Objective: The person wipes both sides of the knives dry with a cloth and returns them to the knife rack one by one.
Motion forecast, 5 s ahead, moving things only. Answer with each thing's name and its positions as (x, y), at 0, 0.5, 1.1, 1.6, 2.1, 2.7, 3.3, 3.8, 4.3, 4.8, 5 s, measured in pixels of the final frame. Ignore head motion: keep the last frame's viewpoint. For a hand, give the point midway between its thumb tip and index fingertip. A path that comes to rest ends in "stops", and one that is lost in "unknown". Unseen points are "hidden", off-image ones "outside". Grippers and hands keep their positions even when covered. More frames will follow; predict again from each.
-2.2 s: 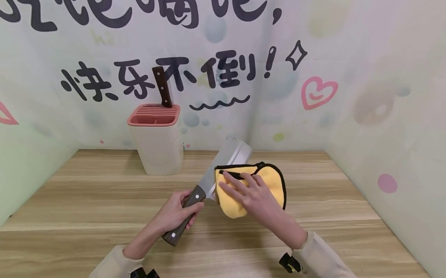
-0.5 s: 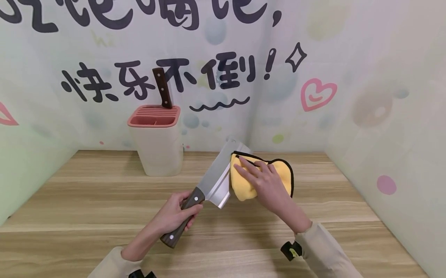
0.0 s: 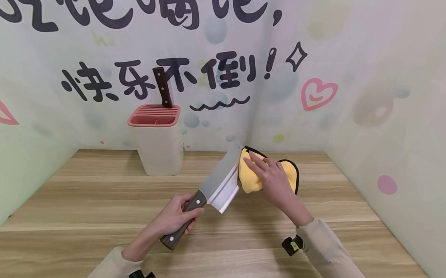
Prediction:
steel cleaver with dark handle: (215, 186) (215, 187) (215, 186) (210, 184) (224, 160) (224, 160) (209, 181) (220, 161) (220, 158) (217, 162) (216, 163)
yellow cloth with black trim: (267, 173) (266, 173) (257, 180) (246, 187) (239, 191) (240, 191) (246, 193) (238, 194) (237, 192) (234, 197) (234, 201)
left hand: (202, 211) (202, 212) (205, 210) (205, 209) (206, 206) (208, 204) (207, 201) (205, 191) (206, 184) (202, 180) (201, 178)
right hand: (253, 170) (250, 170) (238, 176) (226, 183) (218, 189) (220, 191) (227, 193) (221, 192) (217, 190) (214, 194) (212, 200)

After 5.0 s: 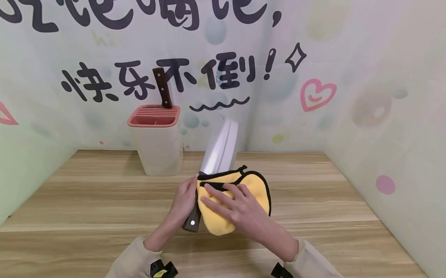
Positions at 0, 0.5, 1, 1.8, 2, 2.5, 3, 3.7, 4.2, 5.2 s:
yellow cloth with black trim: (233, 201) (234, 201) (239, 192) (239, 190) (238, 192) (233, 201) (232, 209) (229, 220) (230, 221) (238, 202)
right hand: (212, 200) (213, 201) (221, 190) (221, 186) (218, 187) (212, 196) (208, 210) (206, 225) (208, 227) (218, 198)

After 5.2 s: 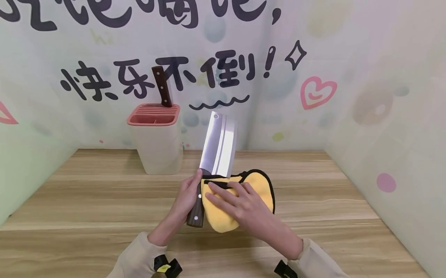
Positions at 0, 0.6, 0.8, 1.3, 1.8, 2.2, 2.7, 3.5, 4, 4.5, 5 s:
yellow cloth with black trim: (238, 201) (235, 196) (233, 197) (230, 208) (227, 220) (225, 225) (228, 216) (233, 197) (233, 194) (236, 197) (235, 203)
right hand: (218, 197) (216, 189) (213, 191) (206, 205) (201, 222) (200, 230) (205, 220) (213, 192) (216, 191) (218, 192) (214, 199)

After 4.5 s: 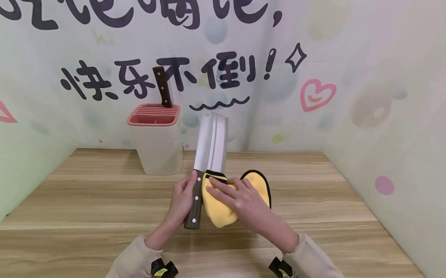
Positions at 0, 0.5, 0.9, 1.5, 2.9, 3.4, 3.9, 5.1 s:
steel cleaver with dark handle: (208, 161) (207, 161) (203, 157) (202, 157) (208, 157) (209, 157) (199, 152) (200, 167)
yellow cloth with black trim: (236, 198) (235, 204) (230, 215) (227, 224) (228, 218) (232, 211) (234, 210) (237, 206)
left hand: (199, 175) (198, 175) (195, 172) (194, 171) (200, 173) (207, 176) (206, 177) (209, 188)
right hand: (218, 192) (214, 200) (208, 212) (205, 227) (204, 221) (211, 211) (213, 211) (217, 200)

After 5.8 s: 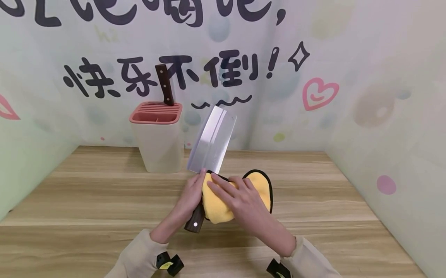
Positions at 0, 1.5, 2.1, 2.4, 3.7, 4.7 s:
steel cleaver with dark handle: (207, 162) (198, 157) (201, 158) (202, 158) (204, 161) (208, 164)
yellow cloth with black trim: (237, 197) (230, 224) (231, 226) (233, 219) (239, 198) (241, 198)
right hand: (219, 188) (203, 225) (205, 231) (209, 224) (219, 192) (221, 195)

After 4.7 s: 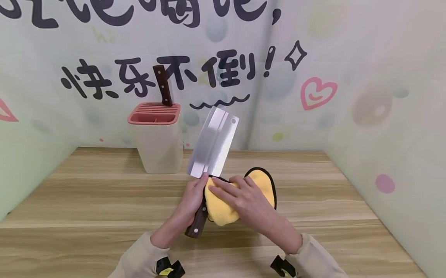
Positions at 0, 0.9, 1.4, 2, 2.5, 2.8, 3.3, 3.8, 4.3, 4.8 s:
steel cleaver with dark handle: (207, 164) (205, 162) (199, 159) (198, 156) (197, 156) (198, 157) (200, 157) (203, 158) (206, 161) (208, 160)
yellow cloth with black trim: (240, 197) (242, 198) (236, 206) (230, 216) (229, 221) (228, 226) (230, 222) (235, 210) (238, 198) (238, 193)
left hand: (211, 180) (212, 175) (208, 169) (207, 166) (205, 167) (206, 169) (208, 170) stops
right hand: (220, 194) (221, 195) (215, 200) (210, 213) (207, 223) (204, 230) (207, 227) (213, 213) (216, 198) (220, 189)

